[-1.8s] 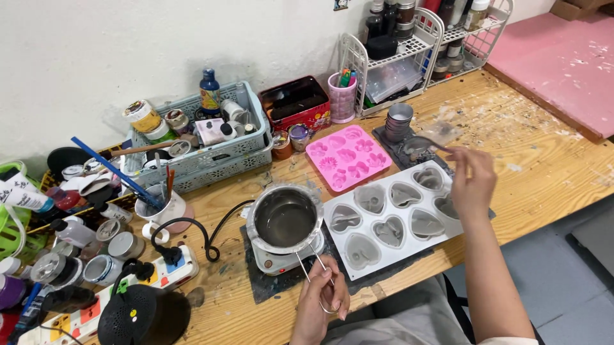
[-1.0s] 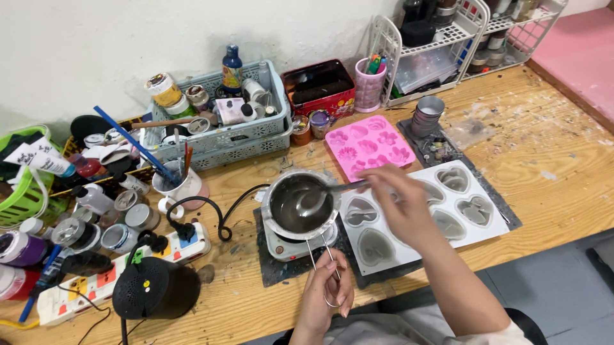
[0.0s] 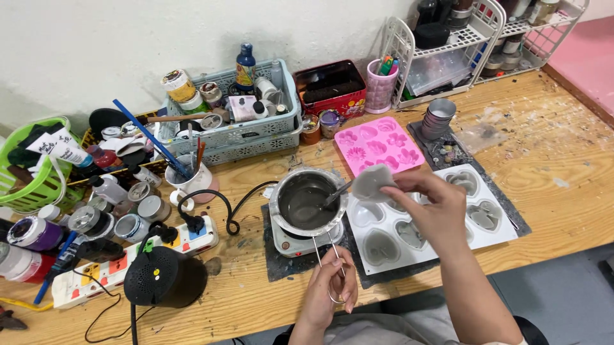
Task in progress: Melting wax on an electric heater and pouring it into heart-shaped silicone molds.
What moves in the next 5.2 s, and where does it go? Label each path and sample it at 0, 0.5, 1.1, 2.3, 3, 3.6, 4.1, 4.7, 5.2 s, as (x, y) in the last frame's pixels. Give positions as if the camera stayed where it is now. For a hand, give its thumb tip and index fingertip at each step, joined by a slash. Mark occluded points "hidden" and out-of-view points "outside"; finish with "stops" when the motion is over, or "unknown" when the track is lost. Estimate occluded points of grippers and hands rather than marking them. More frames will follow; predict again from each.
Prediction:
flat gray wax heart: (372, 183) (304, 210) (319, 192) stops
small clear plastic zip bag: (481, 137) (481, 137) (481, 137) (481, 137) (481, 137) (481, 137) (476, 129) (429, 169) (423, 165)
left hand: (337, 259)/(350, 263) (333, 258)/(348, 264) (394, 313)/(398, 262) (444, 184)/(433, 166) (450, 197)/(434, 182) (435, 169)/(427, 158) (443, 181)/(441, 169) (434, 159)/(439, 164) (443, 160)/(439, 159)
right hand: (388, 190)/(395, 177) (309, 200)/(317, 197) (505, 180)/(511, 176) (507, 191)/(502, 179) (419, 168)/(419, 156) (443, 209)/(439, 196) (486, 137)/(483, 131) (451, 181)/(452, 156) (451, 170)/(446, 164)

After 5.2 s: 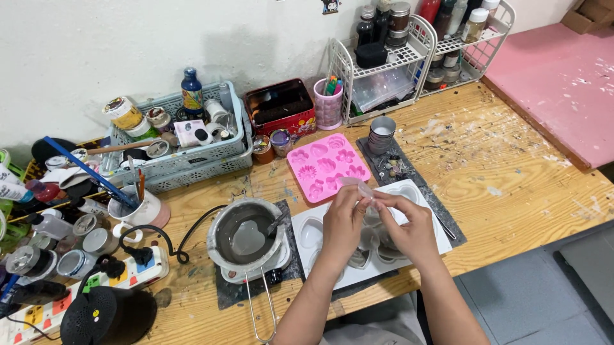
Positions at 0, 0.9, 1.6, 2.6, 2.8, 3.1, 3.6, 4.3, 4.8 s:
small clear plastic zip bag: (363, 195) (377, 206) (372, 200) (363, 196) stops
left hand: (369, 199)/(367, 195) (368, 209)/(364, 209) (381, 213)/(364, 195) (367, 203)/(358, 187) (368, 205)/(359, 189) (380, 204)/(361, 188) (376, 205)/(363, 188) (377, 205)/(363, 188) (380, 201)/(353, 173)
right hand: (379, 206)/(375, 200) (386, 196)/(394, 200) (381, 191)/(372, 182) (390, 175)/(388, 165) (391, 175)/(387, 166) (389, 176)/(387, 168) (388, 179)/(387, 163) (391, 172)/(387, 166) (377, 195)/(370, 185)

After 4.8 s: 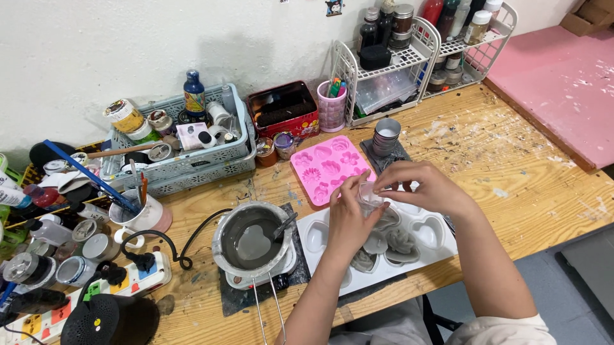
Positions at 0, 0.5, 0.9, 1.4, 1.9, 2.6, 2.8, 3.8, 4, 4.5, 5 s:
right hand: (384, 199)/(376, 189) (392, 174)/(390, 169) (385, 170)/(387, 162) (400, 169)/(401, 161) (401, 168)/(404, 163) (388, 185)/(383, 178) (413, 173)/(419, 172) (414, 186)/(413, 177) (412, 186)/(413, 179) (402, 181)/(402, 169) (403, 160)/(403, 152)

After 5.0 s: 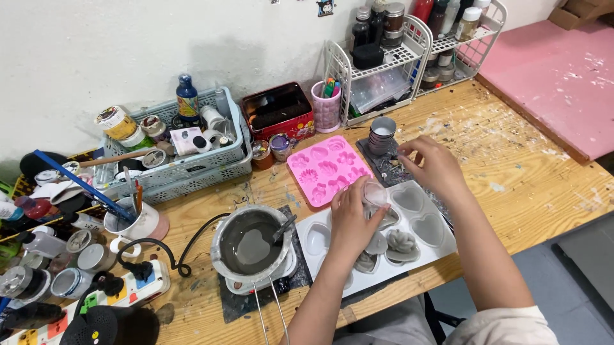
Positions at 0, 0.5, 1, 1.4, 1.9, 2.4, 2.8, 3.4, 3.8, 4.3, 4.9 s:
left hand: (388, 208)/(365, 176) (388, 207)/(364, 176) (386, 211)/(366, 178) (390, 208)/(366, 177) (390, 206)/(364, 176) (388, 206)/(363, 175) (390, 206)/(364, 175) (389, 206)/(363, 175) (390, 208)/(363, 177) (378, 197)/(376, 192) (373, 192)/(372, 192)
right hand: (400, 159)/(400, 151) (392, 165)/(392, 158) (386, 196)/(385, 183) (397, 159)/(400, 148) (395, 158)/(397, 147) (380, 196)/(374, 186) (408, 179)/(406, 174) (410, 168)/(411, 163) (381, 201)/(379, 185) (391, 195)/(388, 184) (385, 198)/(385, 192)

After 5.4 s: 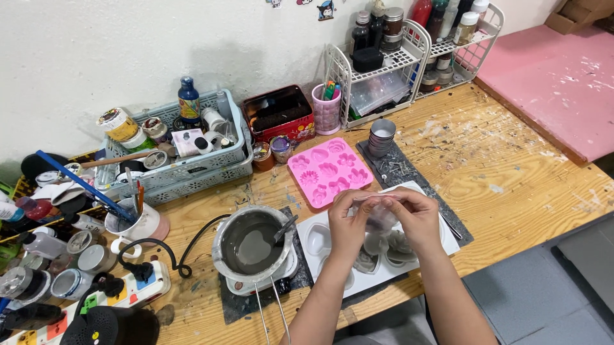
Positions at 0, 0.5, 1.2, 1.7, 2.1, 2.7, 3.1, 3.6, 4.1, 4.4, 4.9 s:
metal spoon: (285, 227) (285, 227) (285, 227) (285, 227) (285, 227) (285, 227) (285, 227) (285, 227) (285, 227) (285, 227) (279, 247)
small clear plastic zip bag: (380, 215) (379, 215) (382, 216) (379, 216) (381, 215) (403, 203) (435, 173) (435, 174) (427, 181) (419, 188) (419, 188)
left hand: (377, 199)/(374, 197) (375, 197)/(372, 198) (372, 195)/(374, 198) (365, 196)/(371, 198) (375, 201)/(373, 200) (378, 201)/(376, 182) (388, 244)/(398, 243) outside/(323, 299) (294, 311)/(310, 317) (297, 304)/(308, 317) (296, 302)/(308, 315)
right hand: (386, 202)/(385, 196) (384, 202)/(384, 196) (396, 196)/(392, 197) (392, 196)/(386, 195) (391, 195)/(388, 196) (429, 179)/(424, 179) (445, 148)/(443, 152) (430, 154)/(439, 149) (389, 181)/(391, 167) (311, 228)/(305, 204) (283, 240)/(275, 230)

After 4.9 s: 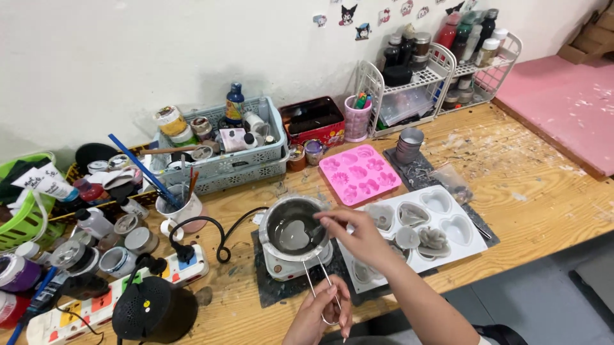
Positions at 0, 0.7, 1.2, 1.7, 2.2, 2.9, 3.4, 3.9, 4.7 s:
metal spoon: (320, 229) (318, 218) (314, 222) (311, 224) (309, 226) (307, 228) (302, 228) (317, 212) (319, 226)
right hand: (324, 223)/(316, 215) (331, 238)/(328, 228) (334, 238)/(329, 228) (329, 243)/(324, 233) (325, 248)/(318, 237) (322, 251)/(316, 240) (317, 246)/(313, 236) (332, 235)/(324, 222) (331, 229)/(326, 223)

